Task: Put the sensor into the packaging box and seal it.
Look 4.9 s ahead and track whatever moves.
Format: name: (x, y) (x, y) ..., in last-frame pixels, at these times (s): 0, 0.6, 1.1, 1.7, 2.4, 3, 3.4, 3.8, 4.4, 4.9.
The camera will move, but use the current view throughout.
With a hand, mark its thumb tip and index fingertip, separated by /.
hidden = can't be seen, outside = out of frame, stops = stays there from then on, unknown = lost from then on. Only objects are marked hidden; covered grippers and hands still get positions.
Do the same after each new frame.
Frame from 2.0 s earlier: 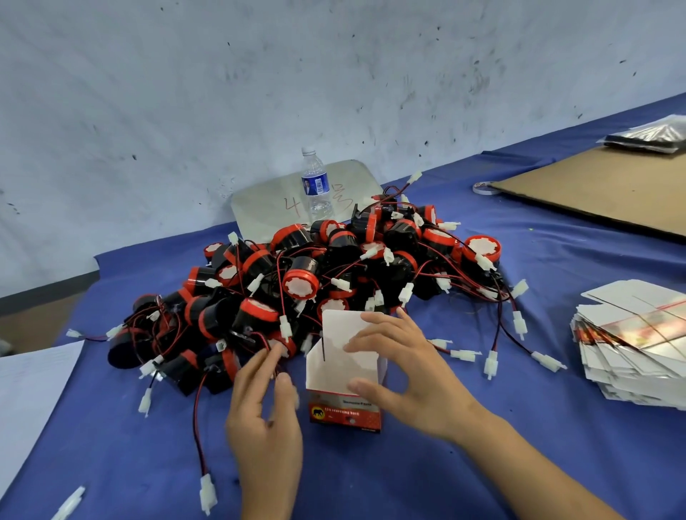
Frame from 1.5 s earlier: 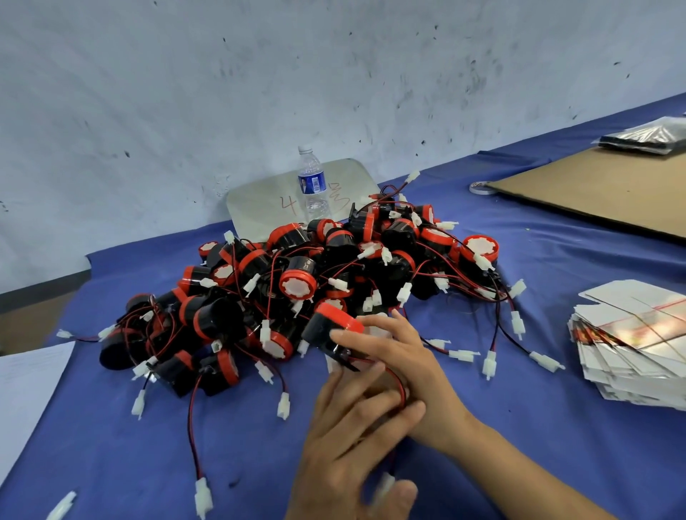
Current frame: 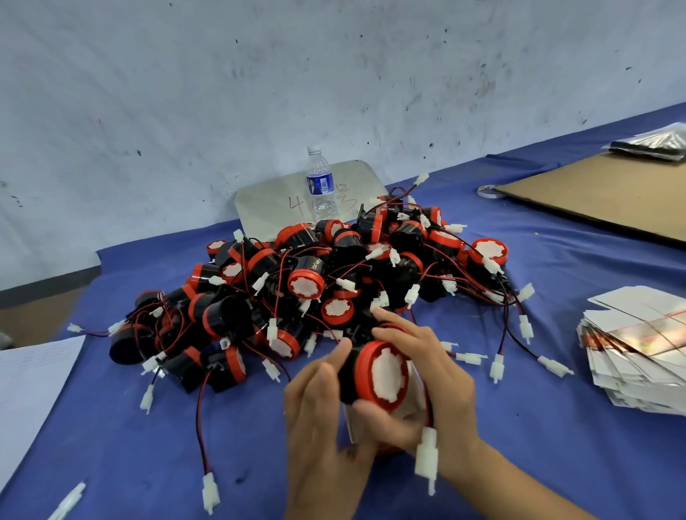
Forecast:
red and black round sensor with wire: (374, 375) (365, 364) (358, 387) (358, 378) (367, 380) (377, 378) (375, 379) (372, 379) (356, 376) hidden
red and white packaging box: (370, 429) (349, 381) (349, 374) (360, 374) (367, 379) (370, 375) (370, 375) (367, 375) (348, 374) (348, 373)
left hand: (392, 405)/(323, 338) (379, 415)/(326, 348) (378, 410)/(371, 355) (379, 406)/(370, 399) (389, 417)/(388, 399) (392, 416)/(387, 357) (390, 401)/(373, 358) (389, 401)/(355, 344) (355, 390)/(353, 352) (360, 423)/(362, 385)
right hand: (350, 394)/(373, 326) (341, 386)/(368, 361) (361, 371)/(352, 355) (387, 333)/(376, 341) (390, 337)/(382, 291) (387, 340)/(391, 344) (400, 344)/(400, 344) (378, 353)/(385, 375) (363, 374)/(366, 372) (372, 366)/(358, 362)

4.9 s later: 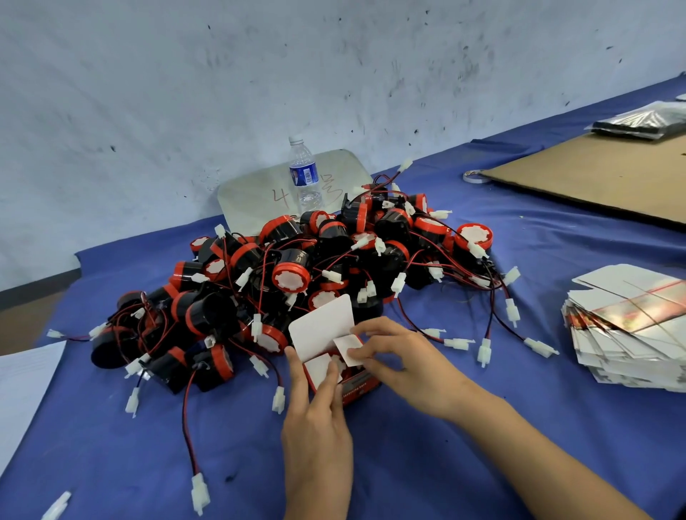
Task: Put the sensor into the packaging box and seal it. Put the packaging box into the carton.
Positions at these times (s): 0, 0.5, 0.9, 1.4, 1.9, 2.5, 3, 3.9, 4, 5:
red and white packaging box: (337, 365) (337, 364) (335, 362) (332, 358) (377, 374) (358, 372) (357, 373) (361, 377) (364, 376) (370, 372)
left hand: (350, 414)/(351, 376) (334, 416)/(347, 375) (359, 393)/(349, 338) (358, 401)/(361, 357) (402, 404)/(395, 378) (352, 387)/(351, 375) (329, 376)/(336, 365) (336, 383)/(343, 370) (342, 384)/(347, 370) (352, 396)/(357, 382)
right hand: (360, 357)/(346, 354) (356, 355)/(350, 340) (361, 353)/(347, 343) (354, 352)/(344, 354) (389, 309)/(381, 322) (354, 367)/(343, 351) (353, 372)/(342, 356) (367, 381)/(345, 369) (372, 380)/(351, 370) (388, 389)/(360, 359)

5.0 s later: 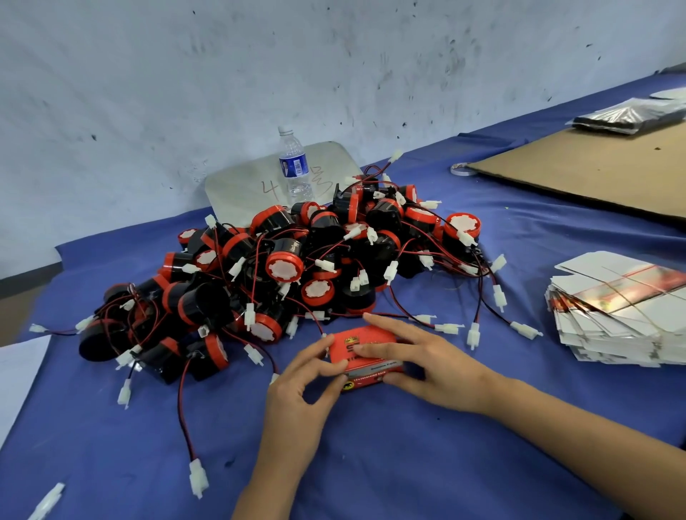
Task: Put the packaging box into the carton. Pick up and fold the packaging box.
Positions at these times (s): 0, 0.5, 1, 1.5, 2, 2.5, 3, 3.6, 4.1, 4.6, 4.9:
red and white packaging box: (364, 357) (379, 367) (450, 300) outside hidden hidden hidden hidden hidden hidden hidden
red and white packaging box: (622, 289) (622, 289) (622, 289) (622, 289) (617, 290) (621, 291) (654, 236) (396, 316) (321, 334) (281, 372) (362, 303)
left hand: (347, 380)/(352, 366) (387, 396)/(364, 355) (342, 371)/(327, 330) (354, 384)/(357, 356) (357, 381)/(368, 364) (357, 381)/(368, 361) (357, 380)/(368, 367) (348, 356)/(353, 345) (286, 348)/(291, 325) unknown
right hand: (382, 372)/(354, 344) (378, 402)/(381, 350) (455, 295)/(464, 295) outside (618, 280)/(671, 268) (615, 283)/(665, 269) (659, 180)/(640, 178) (406, 256)/(386, 247) (327, 331)/(342, 278) (275, 464)/(265, 330) (385, 263)/(367, 260)

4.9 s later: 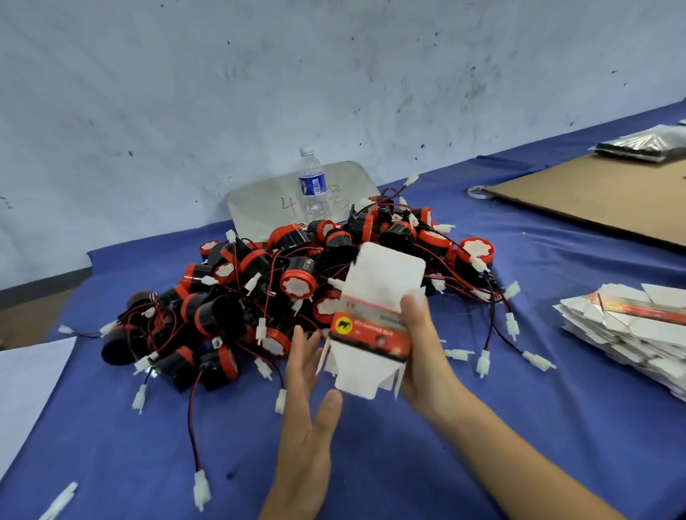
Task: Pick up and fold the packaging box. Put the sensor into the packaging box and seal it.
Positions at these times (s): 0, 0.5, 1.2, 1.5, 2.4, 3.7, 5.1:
red and white packaging box: (371, 324) (349, 373) (318, 372) (316, 377) (315, 381) (365, 418) (382, 398)
left hand: (352, 367)/(310, 319) (370, 407)/(300, 325) (303, 380)/(281, 326) (306, 377)/(276, 327) (300, 363)/(281, 345) (374, 413)/(333, 344) (407, 430)/(385, 428)
right hand: (394, 287)/(378, 282) (360, 316)/(332, 354) (344, 353)/(334, 313) (343, 355)/(333, 302) (327, 367)/(324, 352) (347, 395)/(320, 359) (480, 289)/(485, 291)

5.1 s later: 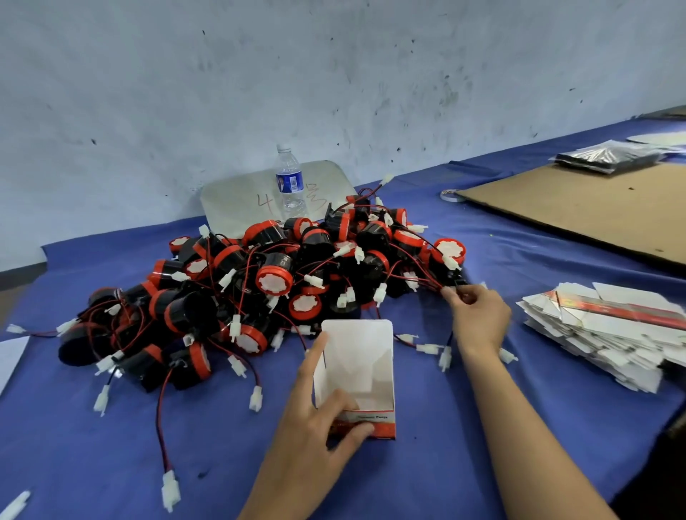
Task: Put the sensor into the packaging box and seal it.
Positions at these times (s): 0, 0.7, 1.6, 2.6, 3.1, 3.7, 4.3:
red and white packaging box: (357, 391) (355, 389) (350, 402) (311, 366) (312, 365) (308, 365) (303, 365)
red and black round sensor with wire: (447, 256) (434, 248) (315, 347) (308, 376) (309, 374) (306, 373) (303, 376)
left hand: (381, 422)/(359, 421) (384, 432)/(295, 333) (368, 399)/(253, 320) (342, 393)/(338, 372) (334, 383)/(318, 379) (337, 379)/(295, 341) (342, 379)/(303, 341)
right hand: (451, 287)/(455, 289) (456, 253)/(456, 249) (317, 364)/(315, 312) (328, 372)/(318, 373) (360, 349)/(360, 328) (344, 320)/(342, 298) (323, 347)/(323, 345)

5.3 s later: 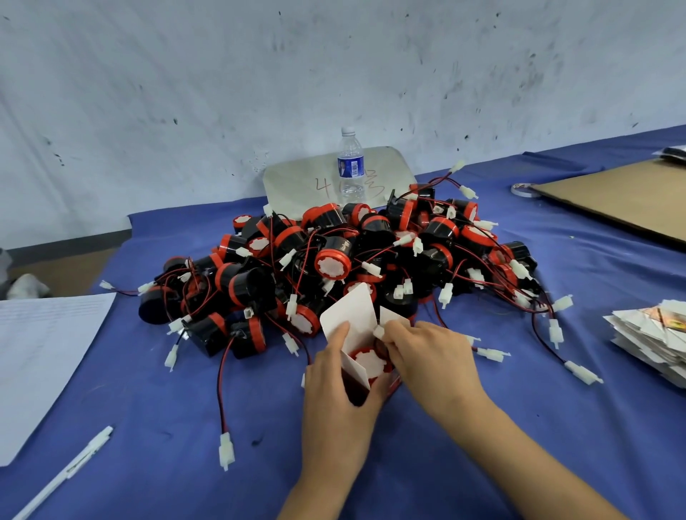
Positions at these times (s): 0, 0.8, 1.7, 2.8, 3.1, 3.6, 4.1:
red and white packaging box: (362, 352) (362, 352) (347, 344) (393, 378) (392, 375) (398, 380) (400, 378)
left hand: (400, 377)/(355, 319) (393, 377)/(361, 323) (349, 393)/(357, 349) (403, 383)/(397, 355) (374, 379)/(380, 367) (367, 370)/(376, 359) (355, 377)/(375, 368)
right hand: (413, 376)/(408, 362) (391, 347)/(390, 349) (362, 376)/(368, 373) (388, 358)/(367, 346) (382, 383)/(363, 371) (386, 379)/(378, 367) (401, 397)/(377, 368)

